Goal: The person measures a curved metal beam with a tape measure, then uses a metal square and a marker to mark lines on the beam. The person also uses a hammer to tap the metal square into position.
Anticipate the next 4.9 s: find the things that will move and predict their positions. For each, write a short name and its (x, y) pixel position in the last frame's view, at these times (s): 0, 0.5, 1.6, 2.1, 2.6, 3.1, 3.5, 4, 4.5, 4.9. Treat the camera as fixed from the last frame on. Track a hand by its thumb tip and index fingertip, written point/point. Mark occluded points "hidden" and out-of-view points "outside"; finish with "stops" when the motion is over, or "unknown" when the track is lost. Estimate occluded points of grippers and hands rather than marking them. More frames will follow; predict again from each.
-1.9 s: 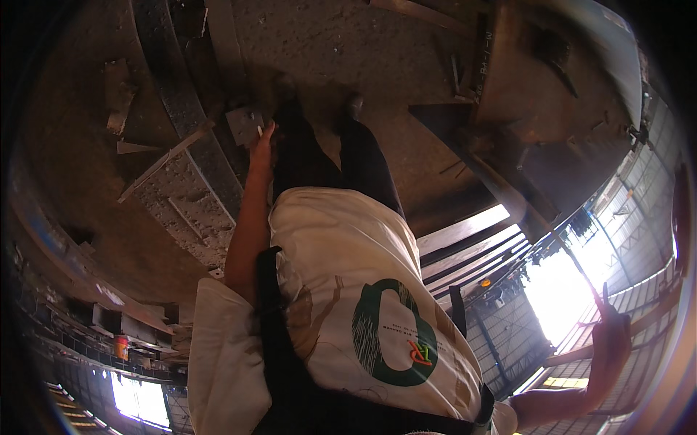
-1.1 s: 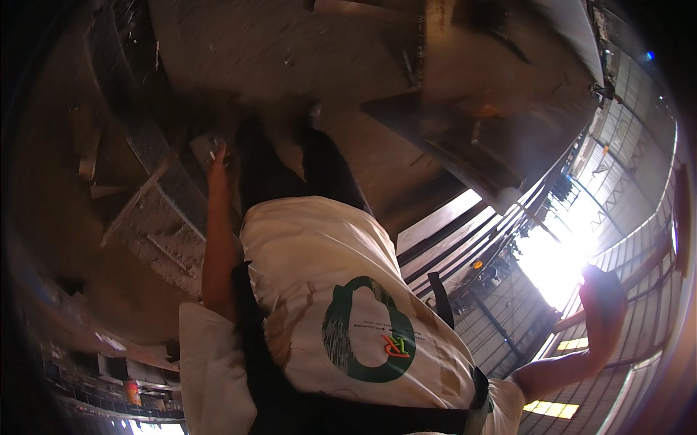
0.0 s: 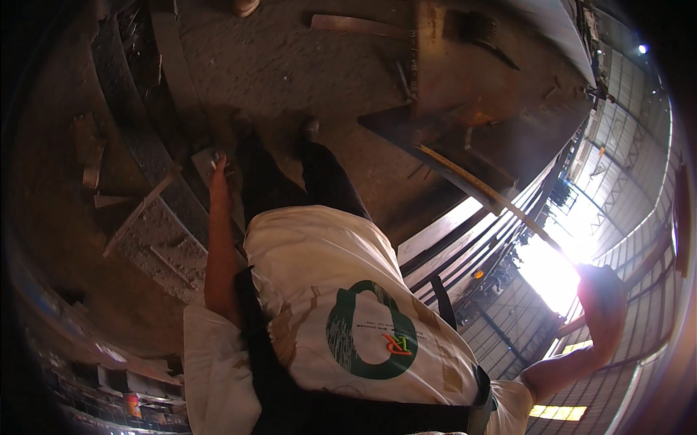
yellow tape measure: (590, 278) (588, 279) (433, 248) (312, 182) (289, 218) (227, 144) (267, 86) (304, 84) (310, 94) (306, 102)
white chalk marker: (213, 164) (213, 165) (283, 154) hidden hidden hidden hidden hidden hidden hidden
left hand: (223, 157)/(226, 158) (223, 156)/(226, 158) (297, 156)/(307, 158) (308, 158)/(320, 157) (291, 199)/(298, 193) (239, 141)/(234, 145) (280, 87)/(275, 90) (321, 90)/(315, 89) (329, 98)/(322, 95) (325, 100)/(318, 101)
right hand: (583, 286)/(583, 275) (580, 286)/(582, 272) (431, 224)/(421, 213) (322, 161)/(317, 158) (330, 133)/(321, 125) (317, 110)/(312, 111) (349, 106)/(344, 107) (375, 118)/(361, 107) (382, 123)/(367, 111) (378, 124)/(366, 120)

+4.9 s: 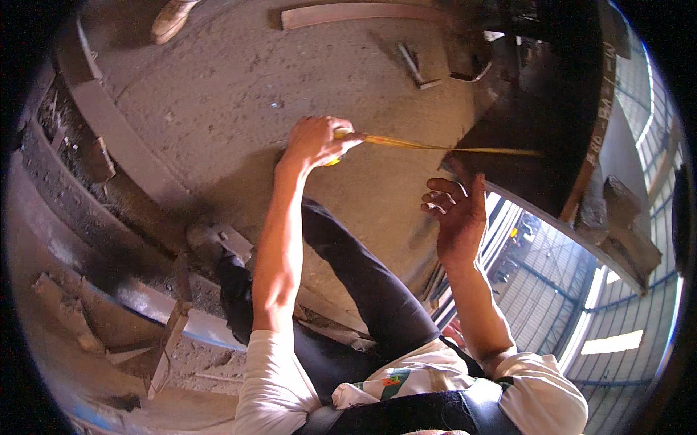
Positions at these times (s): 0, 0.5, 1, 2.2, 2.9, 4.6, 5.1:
yellow tape measure: (333, 148) (315, 164) (330, 161) (348, 154) (351, 154) (340, 156) (347, 158)
white chalk marker: hidden (324, 141) (341, 138) (365, 138) (370, 138) (362, 138) (369, 141)
left hand: (364, 140)/(348, 141) (346, 152)/(340, 155) (366, 151)/(351, 156) (382, 148)/(371, 141) (384, 149)/(372, 146) (363, 150)/(359, 147) (366, 151)/(361, 148)
right hand: (481, 179)/(450, 167) (461, 190)/(445, 155) (477, 199)/(461, 168) (483, 193)/(462, 169) (480, 191)/(462, 171) (472, 196)/(452, 175) (470, 200)/(451, 173)

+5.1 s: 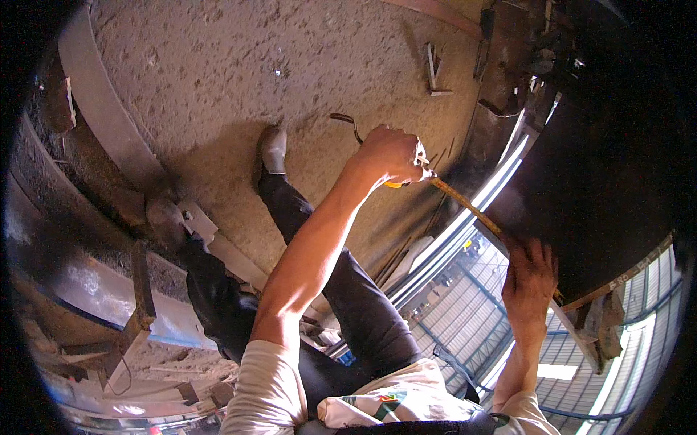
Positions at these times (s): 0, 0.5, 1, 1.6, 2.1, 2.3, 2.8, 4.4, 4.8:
yellow tape measure: (396, 177) (380, 180) (189, 388) (274, 373) (366, 306) (383, 288) hidden hidden hidden
left hand: (416, 173)/(406, 165) (418, 178)/(400, 162) (217, 369)/(205, 366) (270, 361)/(269, 357) (379, 289)/(369, 290) (400, 275)/(388, 274) (484, 225)/(488, 208) (455, 231)/(453, 229) (455, 233)/(450, 233)
right hand: (517, 266)/(511, 237) (516, 264)/(511, 240) (450, 414)/(459, 392) (455, 320)/(451, 302) (503, 325)/(499, 313) (510, 324)/(511, 310) (515, 225)/(514, 215) (634, 137)/(640, 131) (642, 163)/(638, 145)

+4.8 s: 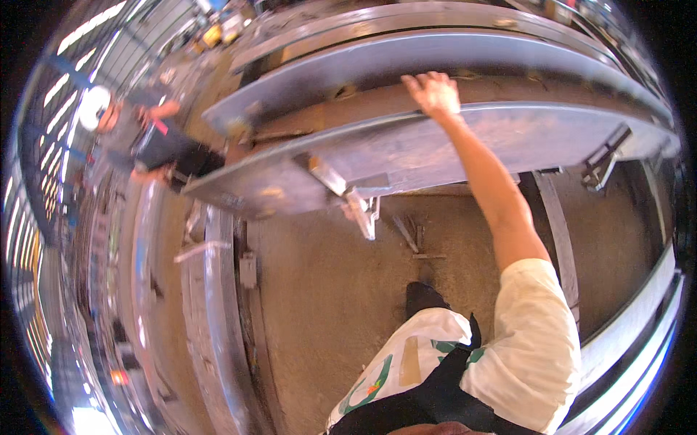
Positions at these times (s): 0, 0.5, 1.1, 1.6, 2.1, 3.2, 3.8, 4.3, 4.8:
yellow tape measure: hidden (364, 322) (483, 235) (561, 189) (594, 188) (650, 202) (666, 189) hidden hidden
white chalk marker: hidden hidden hidden (556, 166) hidden (649, 190) (663, 179) hidden hidden
left hand: (366, 366)/(366, 368) (362, 307)/(366, 309) (485, 215)/(486, 223) (567, 172)/(560, 176) (601, 188)/(597, 188) (653, 194)/(649, 198) (665, 181)/(663, 182) unknown
right hand: (406, 80)/(421, 81) (438, 162)/(441, 142) (571, 327)/(568, 327) (548, 311)/(548, 309) (526, 380)/(520, 382) (621, 270)/(617, 273) (650, 236)/(648, 239) (646, 248)/(644, 250) (676, 230)/(674, 232)

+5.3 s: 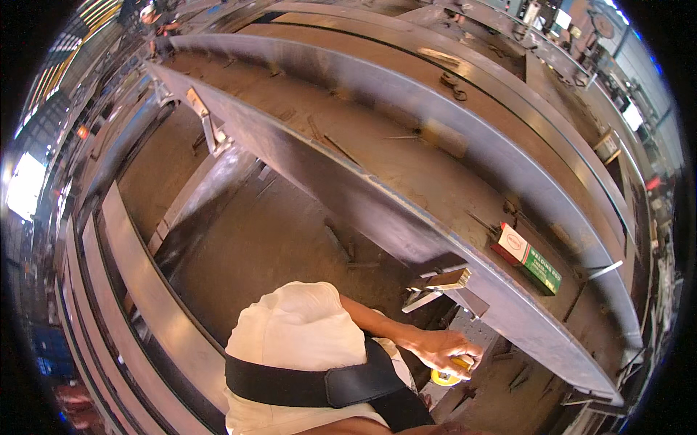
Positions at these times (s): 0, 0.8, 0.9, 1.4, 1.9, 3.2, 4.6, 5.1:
yellow tape measure: (449, 372) (543, 318) (552, 308) (567, 308) (572, 301) (544, 272) (553, 273) (541, 272)
white chalk marker: hidden (521, 264) (538, 253) (553, 277) (557, 282) hidden (536, 261) (528, 257)
thick straight metal rod: hidden hidden hidden hidden hidden (611, 350) (589, 350) (599, 328)
thin metal rod with bent tip: (574, 303) (574, 303) (574, 303) (574, 303) (574, 303) (574, 303) (574, 303) (595, 294)
left hand: (466, 377)/(471, 366) (539, 280)/(534, 268) (553, 270)/(547, 255) (565, 287)/(562, 274) (569, 289)/(566, 277) (538, 251)/(529, 244) (541, 258)/(536, 251) (533, 257)/(526, 250)
right hand: (438, 388)/(438, 386) (408, 396)/(410, 395) (405, 403)/(406, 402) (373, 414)/(372, 415) outside (611, 353)/(608, 347) (584, 337)/(588, 324) (561, 284)/(558, 276)

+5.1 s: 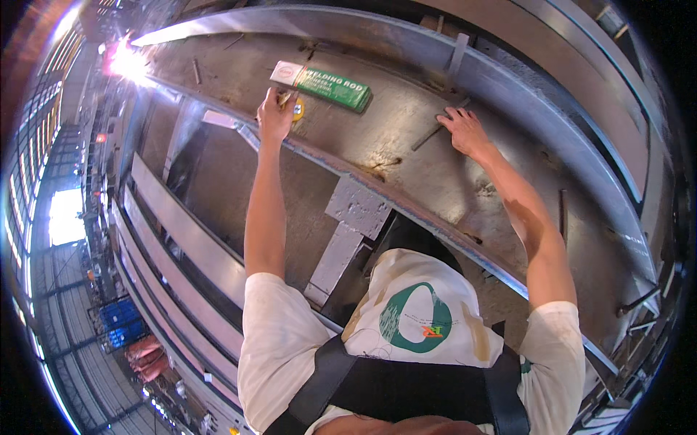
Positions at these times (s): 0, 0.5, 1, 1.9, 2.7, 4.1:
yellow tape measure: (293, 109) (297, 108) (288, 110) (320, 105) stops
white chalk marker: (284, 98) (290, 100) (283, 101) (370, 89) outside (384, 110)
L-shaped metal square: (455, 61) (455, 61) (451, 58) (508, 179) (440, 116) (404, 42)
thin metal rod with bent tip: (437, 128) (500, 168) (546, 209) (546, 209) (546, 209) hidden
left hand: (294, 96)/(283, 92) (299, 97)/(288, 92) (293, 95)/(282, 93) (389, 91)/(373, 100) outside/(325, 2) (379, 113)/(373, 102)
right hand: (457, 132)/(446, 120) (510, 174)/(510, 164) (440, 71)/(455, 72) (487, 184)/(492, 181) (416, 177)/(410, 154) (395, 38)/(389, 19)

